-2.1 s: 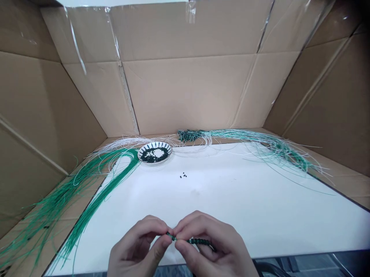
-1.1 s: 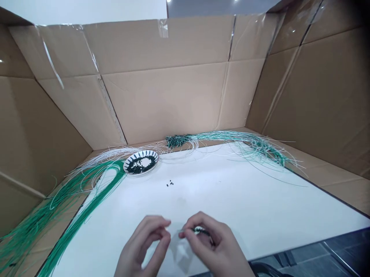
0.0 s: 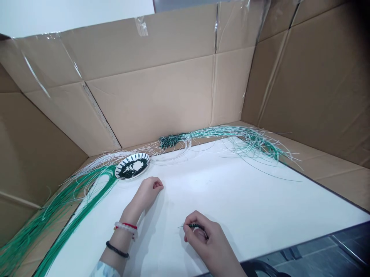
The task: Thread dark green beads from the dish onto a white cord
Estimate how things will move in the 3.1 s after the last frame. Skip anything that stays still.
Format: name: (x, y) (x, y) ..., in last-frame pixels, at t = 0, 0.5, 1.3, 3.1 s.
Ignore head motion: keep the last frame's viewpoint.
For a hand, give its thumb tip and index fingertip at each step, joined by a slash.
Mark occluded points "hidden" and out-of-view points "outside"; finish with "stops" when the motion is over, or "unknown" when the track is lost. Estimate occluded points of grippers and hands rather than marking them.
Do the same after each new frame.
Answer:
left hand: (166, 186)/(164, 184) (165, 192)/(163, 189) (160, 192)/(159, 188) (132, 148)/(131, 150)

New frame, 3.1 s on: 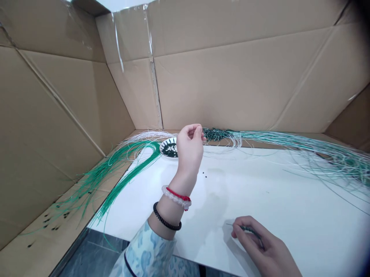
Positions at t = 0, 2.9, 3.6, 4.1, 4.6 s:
white cord strung with dark green beads: (246, 229) (222, 231) (229, 234) (226, 233) (216, 220)
left hand: (200, 126)/(203, 128) (195, 222)/(192, 217) unknown
right hand: (234, 225)/(234, 234) (205, 228)/(202, 227) (209, 229)/(209, 232) (208, 232)/(209, 231) (201, 211)/(201, 221)

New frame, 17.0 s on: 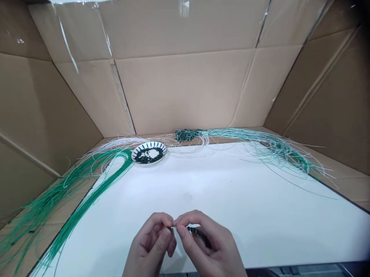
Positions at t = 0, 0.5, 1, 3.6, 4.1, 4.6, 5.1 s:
white cord strung with dark green beads: (193, 230) (183, 237) (184, 239) (190, 244) (188, 247) stops
pair of dark green beads: hidden (157, 232) (159, 232) (160, 234) (159, 238) (161, 242) (164, 242)
left hand: (172, 225)/(169, 231) (157, 229)/(161, 235) (161, 229)/(164, 231) (164, 231)/(165, 227) (161, 235)/(164, 233) (163, 239)/(164, 236) (166, 242)/(166, 240)
right hand: (174, 226)/(176, 236) (164, 231)/(160, 239) (167, 233)/(162, 238) (173, 241)/(165, 241) (172, 246)/(163, 246) (173, 250)/(165, 251) (174, 248)/(168, 250)

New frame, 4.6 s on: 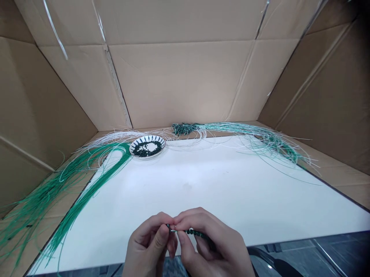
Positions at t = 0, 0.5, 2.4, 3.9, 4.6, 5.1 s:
white cord strung with dark green beads: (194, 232) (193, 230) (197, 225) (195, 233) (178, 225) (197, 225)
left hand: (171, 223)/(170, 221) (173, 226)/(172, 225) (176, 230)/(175, 224) (179, 223)/(170, 218) unknown
right hand: (179, 233)/(172, 234) (180, 232)/(174, 234) (180, 227)/(182, 230) (177, 231)/(171, 231) (183, 232)/(174, 221) (182, 227)/(179, 228)

